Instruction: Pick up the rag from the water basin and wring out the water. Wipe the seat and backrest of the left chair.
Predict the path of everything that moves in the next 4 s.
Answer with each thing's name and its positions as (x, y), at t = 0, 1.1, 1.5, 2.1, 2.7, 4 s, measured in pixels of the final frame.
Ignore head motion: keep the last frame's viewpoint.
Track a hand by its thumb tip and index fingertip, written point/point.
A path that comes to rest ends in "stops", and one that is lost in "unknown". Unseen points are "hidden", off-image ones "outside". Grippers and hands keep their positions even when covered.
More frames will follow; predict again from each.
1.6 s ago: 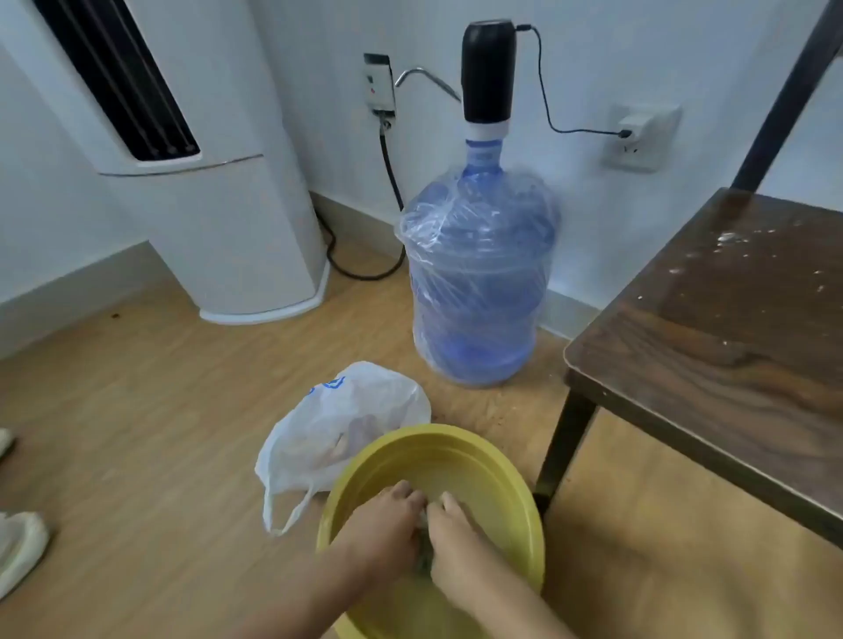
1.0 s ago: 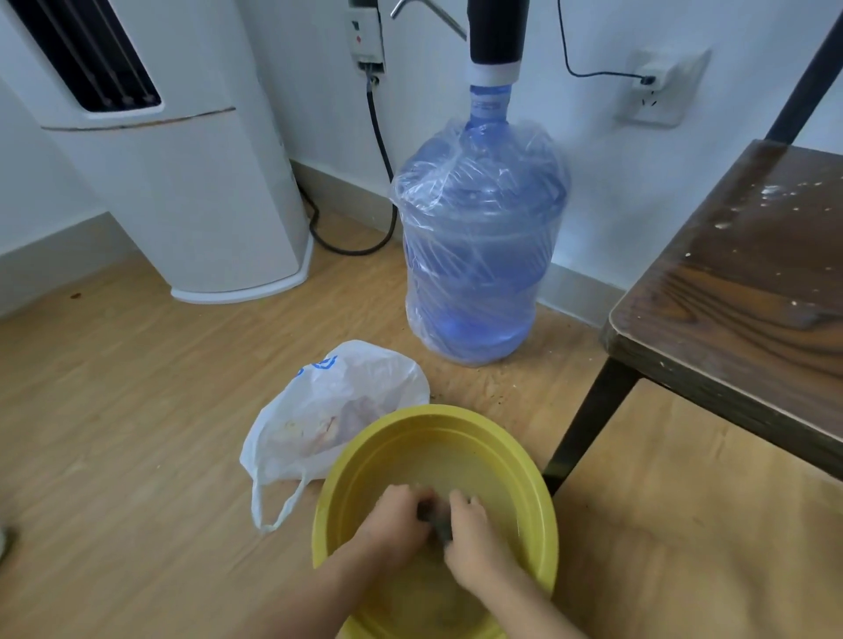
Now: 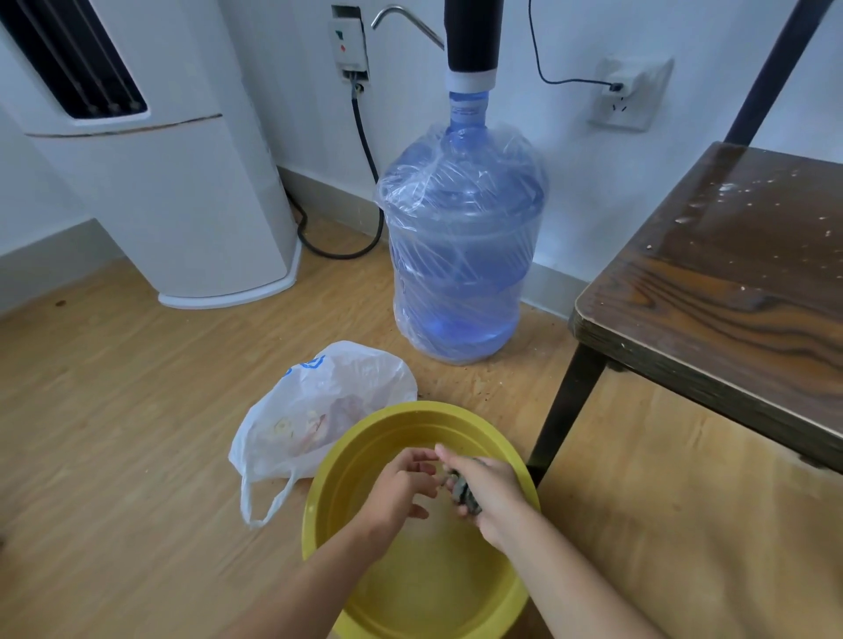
small green rag: (462, 491) (469, 497) (465, 449) (691, 186) outside outside
left hand: (437, 486)/(442, 459) (430, 489)/(448, 458) (424, 421)/(422, 470) (589, 193)/(585, 231) (642, 204)/(642, 237) (616, 194)/(611, 242)
right hand: (436, 448)/(445, 470) (454, 428)/(449, 466) (438, 441)/(452, 442) (686, 139)/(686, 124) outside outside

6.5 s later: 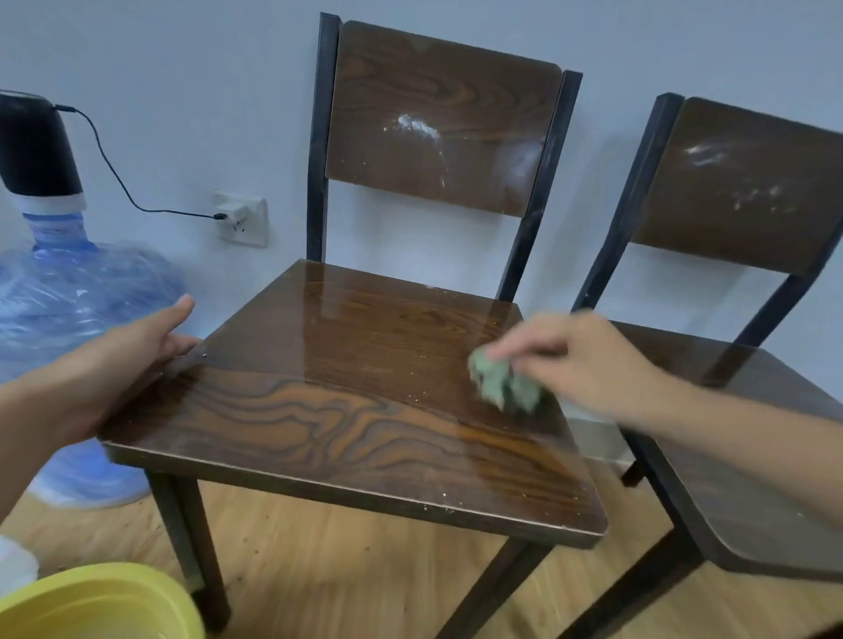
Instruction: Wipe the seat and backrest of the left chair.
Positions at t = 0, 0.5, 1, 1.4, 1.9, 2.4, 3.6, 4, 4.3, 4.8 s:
small green rag: (504, 379) (498, 418) (506, 328) (581, 531) (445, 291) (403, 388) (168, 378) (180, 427) (126, 441) (315, 421)
right hand: (511, 365)/(481, 357) (519, 415)/(488, 410) (518, 335)/(499, 332) (610, 525)/(577, 526) (462, 288)/(457, 286) (427, 382)/(396, 377) (182, 359)/(146, 363) (223, 380)/(162, 406) (183, 416)/(125, 440) (352, 398)/(303, 422)

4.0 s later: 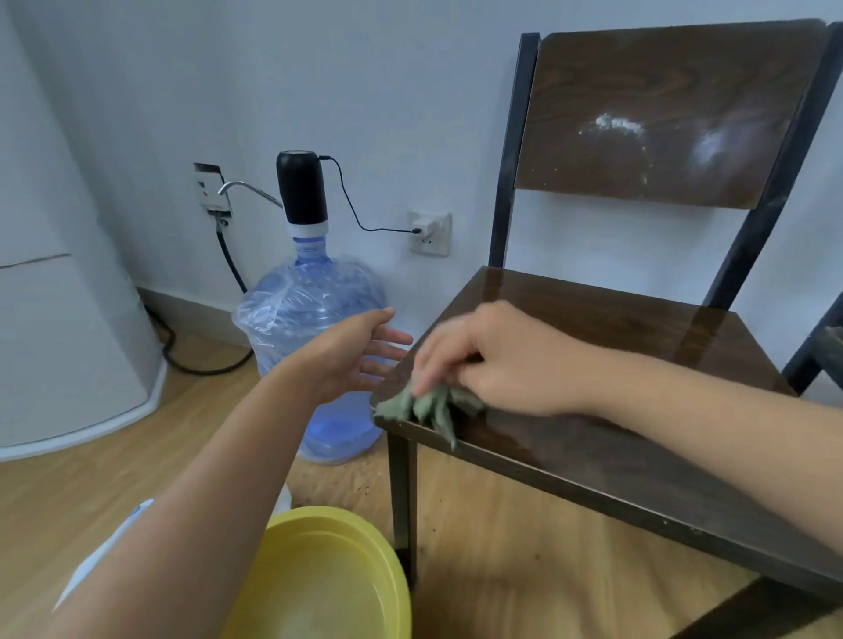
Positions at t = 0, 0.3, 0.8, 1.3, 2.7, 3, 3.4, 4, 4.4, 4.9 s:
small green rag: (427, 406) (389, 411) (534, 417) (716, 412) (570, 190) (560, 90) (533, 114) (672, 185) (643, 193) (754, 259)
left hand: (391, 311)/(407, 347) (382, 319)/(400, 351) (426, 319)/(432, 339) (469, 274)/(456, 284) (502, 164)/(512, 168) (502, 166)/(512, 170) (499, 167)/(510, 172) (500, 165)/(508, 168) (500, 165)/(510, 170) (488, 169)/(482, 187)
right hand: (456, 370)/(416, 387) (426, 397)/(388, 410) (569, 399)/(524, 415) (767, 404)/(707, 415) (582, 190)/(570, 195) (591, 90)/(569, 88) (548, 111)/(534, 112) (695, 180)/(680, 177) (672, 186)/(657, 188) (799, 257)/(751, 248)

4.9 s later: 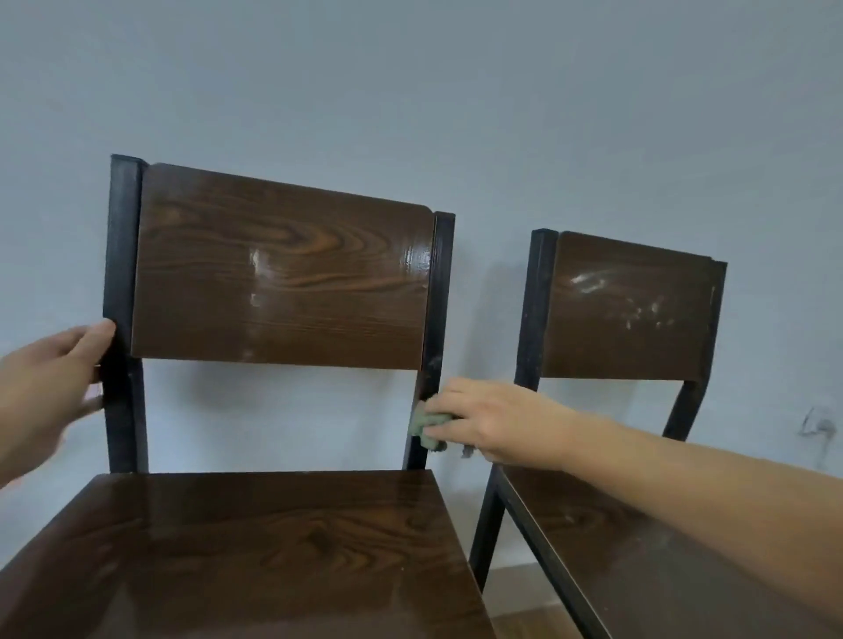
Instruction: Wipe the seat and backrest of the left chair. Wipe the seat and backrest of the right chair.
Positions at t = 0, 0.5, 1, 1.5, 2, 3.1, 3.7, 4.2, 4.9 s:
small green rag: (432, 426) (719, 465) (592, 473) outside (705, 491) (762, 523) outside outside outside
left hand: (90, 329)/(108, 343) (289, 424)/(251, 431) (496, 476)/(487, 467) (571, 541)/(551, 543) (572, 562)/(580, 588) (621, 633)/(588, 630) outside outside outside
right hand: (465, 419)/(427, 414) (743, 460)/(720, 454) (611, 477)/(592, 461) outside (715, 488)/(695, 476) (778, 526)/(752, 512) outside outside outside

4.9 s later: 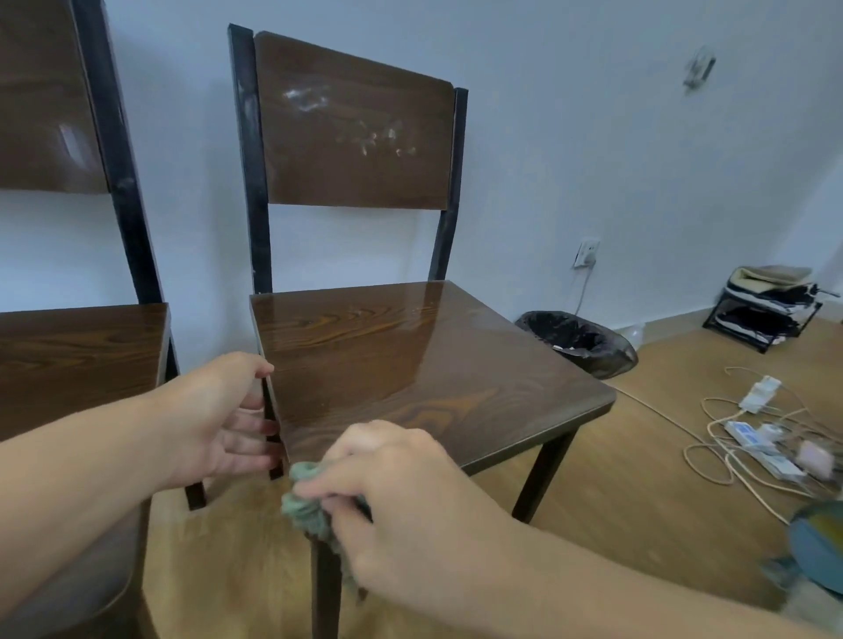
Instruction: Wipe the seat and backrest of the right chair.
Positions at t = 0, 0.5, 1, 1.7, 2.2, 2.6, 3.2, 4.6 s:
small green rag: (316, 507) (594, 392) (272, 522) (412, 297) (394, 319) (358, 363) (307, 321) (337, 142)
left hand: (281, 375)/(279, 403) (255, 371)/(260, 405) (239, 362)/(248, 401) (234, 311)/(254, 331) (243, 309)/(255, 332) (231, 295)/(232, 318) (225, 261)/(227, 275) (242, 133)/(263, 151)
right hand: (336, 500)/(302, 489) (619, 388)/(590, 383) (297, 496)/(247, 509) (422, 303)/(417, 311) (399, 311)/(382, 306) (362, 349)/(333, 345) (313, 306)/(283, 301) (357, 132)/(358, 118)

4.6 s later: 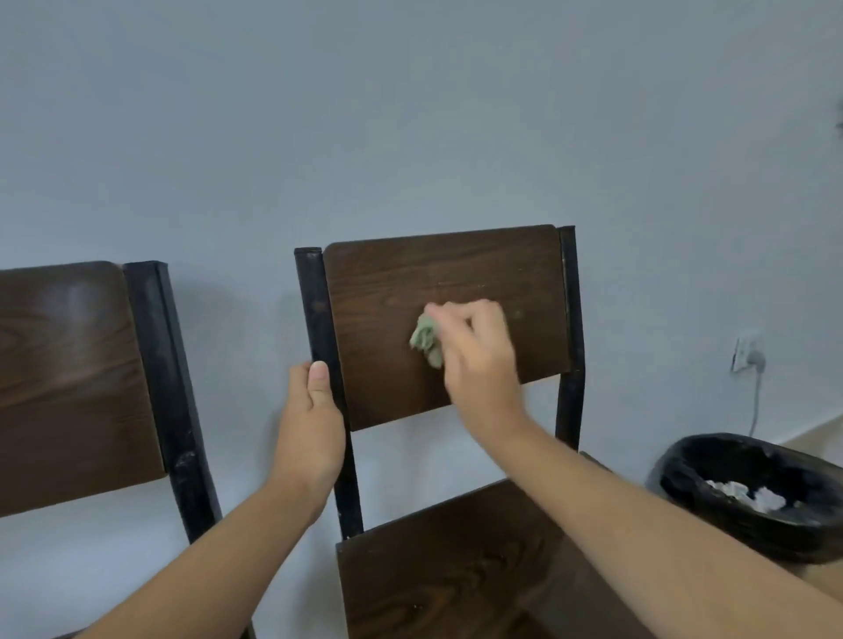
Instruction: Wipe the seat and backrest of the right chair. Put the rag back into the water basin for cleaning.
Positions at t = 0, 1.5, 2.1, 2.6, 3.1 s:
small green rag: (427, 339) (527, 262) (307, 499) hidden hidden
left hand: (316, 361)/(341, 368) (319, 362)/(332, 354) (285, 439)/(291, 432) unknown
right hand: (450, 324)/(448, 303) (543, 258)/(528, 246) (318, 482)/(307, 453) unknown

